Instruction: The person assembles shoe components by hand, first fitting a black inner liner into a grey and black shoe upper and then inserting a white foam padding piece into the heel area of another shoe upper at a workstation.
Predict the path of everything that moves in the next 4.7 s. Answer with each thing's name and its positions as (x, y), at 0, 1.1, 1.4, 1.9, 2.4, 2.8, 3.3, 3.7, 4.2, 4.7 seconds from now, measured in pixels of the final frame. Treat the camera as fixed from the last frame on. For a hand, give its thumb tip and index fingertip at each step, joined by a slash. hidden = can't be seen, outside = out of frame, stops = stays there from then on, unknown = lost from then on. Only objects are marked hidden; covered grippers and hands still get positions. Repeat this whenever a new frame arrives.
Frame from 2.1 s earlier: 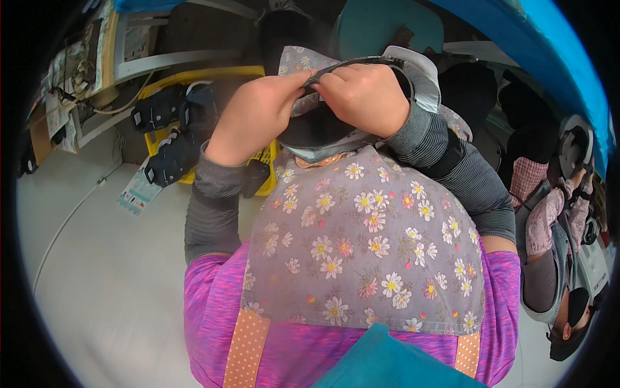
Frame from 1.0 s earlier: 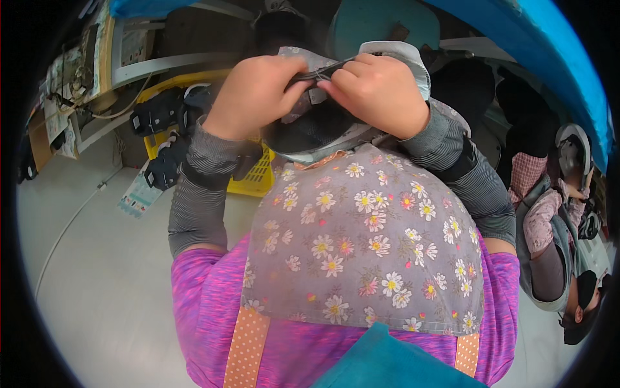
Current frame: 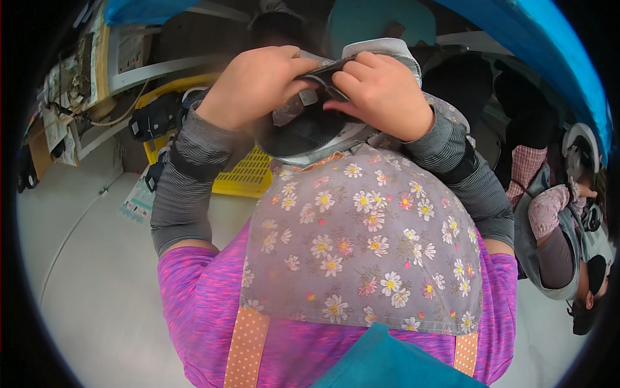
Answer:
black and grey shoe upper with liner: (331, 102) (332, 99) (332, 96) (333, 99) (324, 96) (326, 95) (328, 95) (322, 91) (285, 85) (220, 63)
left hand: (304, 84)/(313, 65) (312, 73)/(311, 59) (304, 67)/(305, 58) (294, 71)/(302, 55) (295, 76)/(301, 59) (303, 72)/(304, 59) (311, 75)/(306, 63) (311, 78)/(300, 65) (246, 54)/(228, 67) (179, 122)/(200, 110)
right hand: (337, 100)/(349, 88) (344, 75)/(357, 71) (343, 75)/(359, 70) (330, 110)/(333, 105) (345, 77)/(357, 72) (347, 79)/(362, 78) (351, 64)/(372, 64) (355, 59)/(369, 59) (290, 42)/(285, 20) (288, 53)/outside

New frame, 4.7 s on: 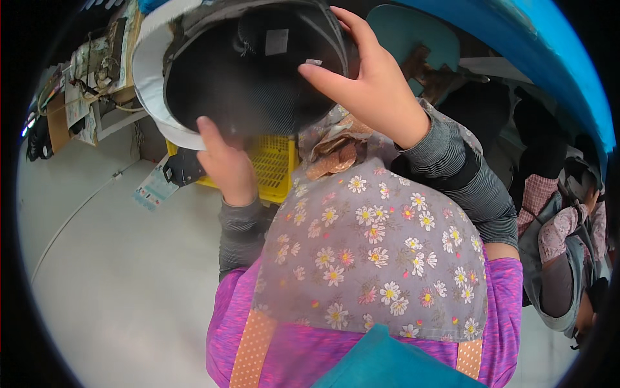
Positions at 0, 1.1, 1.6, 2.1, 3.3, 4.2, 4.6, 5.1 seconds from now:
black and grey shoe upper with liner: (247, 70) (278, 121) (280, 117) (291, 111) (301, 108) stops
left hand: (202, 120)/(223, 111) (336, 124)/(330, 120) (332, 113)/(322, 112) (323, 88)/(313, 88) (332, 84)/(307, 84) (317, 86)/(308, 85) (321, 89)/(313, 86) (312, 77)/(294, 75)
right hand: (311, 68)/(332, 11) (342, 94)/(337, 86) (343, 91)/(334, 71) (338, 89)/(340, 79) (338, 89)/(336, 74) (334, 78)/(334, 70) stops

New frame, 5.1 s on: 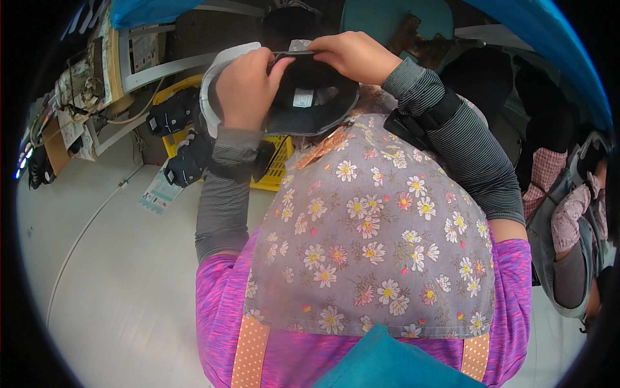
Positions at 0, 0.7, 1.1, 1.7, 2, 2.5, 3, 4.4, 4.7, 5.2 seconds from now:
black and grey shoe upper with liner: (283, 92) (285, 90) (286, 90) (285, 90) (285, 92) (285, 92) (249, 97) (193, 97) (160, 95) (202, 56)
left hand: (291, 61)/(271, 62) (273, 73)/(253, 79) (266, 60)/(245, 75) (264, 65)/(246, 70) (253, 82)/(234, 80) (222, 70)/(203, 63) (102, 109)/(143, 54) (244, 15)/outside (219, 10)/outside (210, 10)/outside
right hand: (318, 59)/(311, 49) (298, 58)/(292, 49) (297, 63)/(296, 51) (278, 61)/(288, 54) (282, 57)/(295, 52) (276, 60)/(289, 48) (289, 34)/(303, 19) (327, 20)/(360, 5) outside/(352, 0) outside

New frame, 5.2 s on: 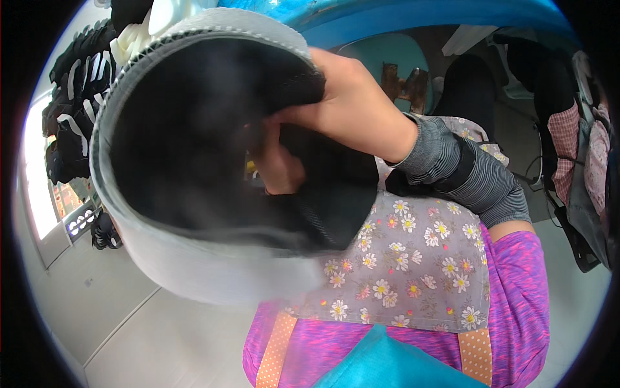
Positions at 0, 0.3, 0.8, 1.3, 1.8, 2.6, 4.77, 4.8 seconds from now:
black and grey shoe upper with liner: (228, 160) (230, 136) (230, 149) (237, 189) (276, 212) (309, 243) (434, 147) (432, 138)
left hand: (224, 126)/(248, 93) (242, 116)/(264, 88) (231, 122)/(253, 87) (284, 107)/(274, 91) (212, 136)/(236, 104) (214, 150)/(261, 119) (367, 132)/(350, 131) (364, 126)/(349, 123)
right hand: (273, 101)/(278, 73) (276, 103)/(291, 83) (249, 104)/(276, 87) (281, 103)/(299, 73) (319, 141)/(323, 99) (338, 176)/(318, 133) (385, 55)/(380, 44) (393, 51)/(385, 38)

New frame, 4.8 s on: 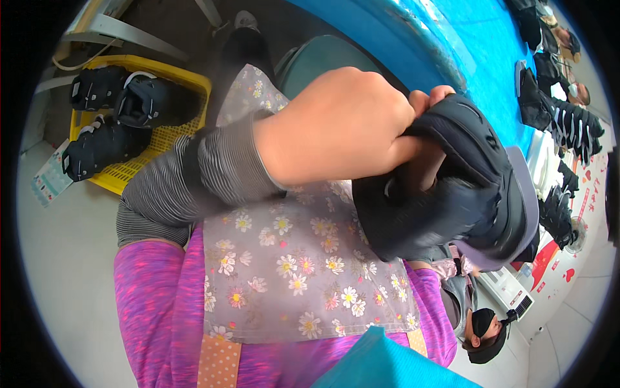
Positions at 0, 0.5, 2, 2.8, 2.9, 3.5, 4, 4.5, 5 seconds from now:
black and grey shoe upper with liner: (448, 184) (440, 161) (389, 174) (390, 167) (389, 166) (424, 170) (425, 186) (413, 164) (418, 172)
left hand: (407, 137)/(384, 120) (417, 110)/(396, 114) (315, 167)/(306, 154) (335, 158)/(311, 148) (340, 160)/(312, 149) (381, 191)/(374, 164) (407, 169)/(414, 162) (377, 133)/(357, 132) (365, 198)/(362, 172)
right hand: (468, 121)/(454, 100) (429, 93)/(405, 69) (336, 182)/(341, 151) (355, 137)/(358, 130) (361, 135)/(361, 131) (397, 106)/(373, 120) (420, 127)/(396, 110) (377, 144)/(390, 95) (384, 119)/(352, 104)

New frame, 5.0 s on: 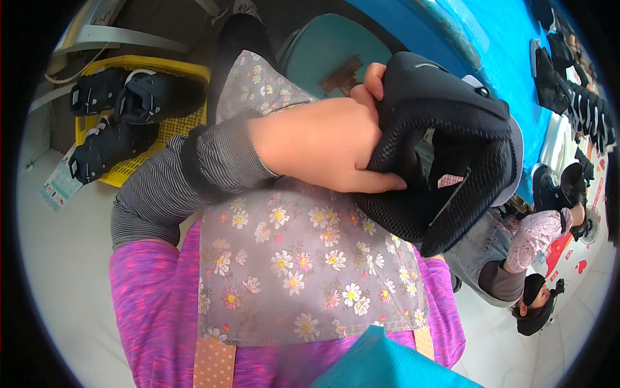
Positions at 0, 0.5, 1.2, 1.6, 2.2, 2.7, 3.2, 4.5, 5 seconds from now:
black and grey shoe upper with liner: (444, 153) (442, 189) (454, 142) (458, 151) (461, 146) (460, 166) (473, 178) (456, 184) (448, 184)
left hand: (386, 183)/(382, 154) (361, 133)/(359, 118) (414, 152)/(398, 138) (418, 137)/(406, 126) (401, 71)/(413, 44) (435, 68)/(431, 17) (451, 129)/(442, 107) (393, 183)/(378, 165) (387, 174)/(398, 152)
right hand: (405, 94)/(369, 79) (448, 94)/(453, 62) (437, 88)/(405, 73) (470, 121)/(453, 88) (543, 216)/(556, 169) (534, 161)/(550, 120) (486, 92)/(500, 79) (476, 125)/(455, 115) (427, 107)/(421, 107)

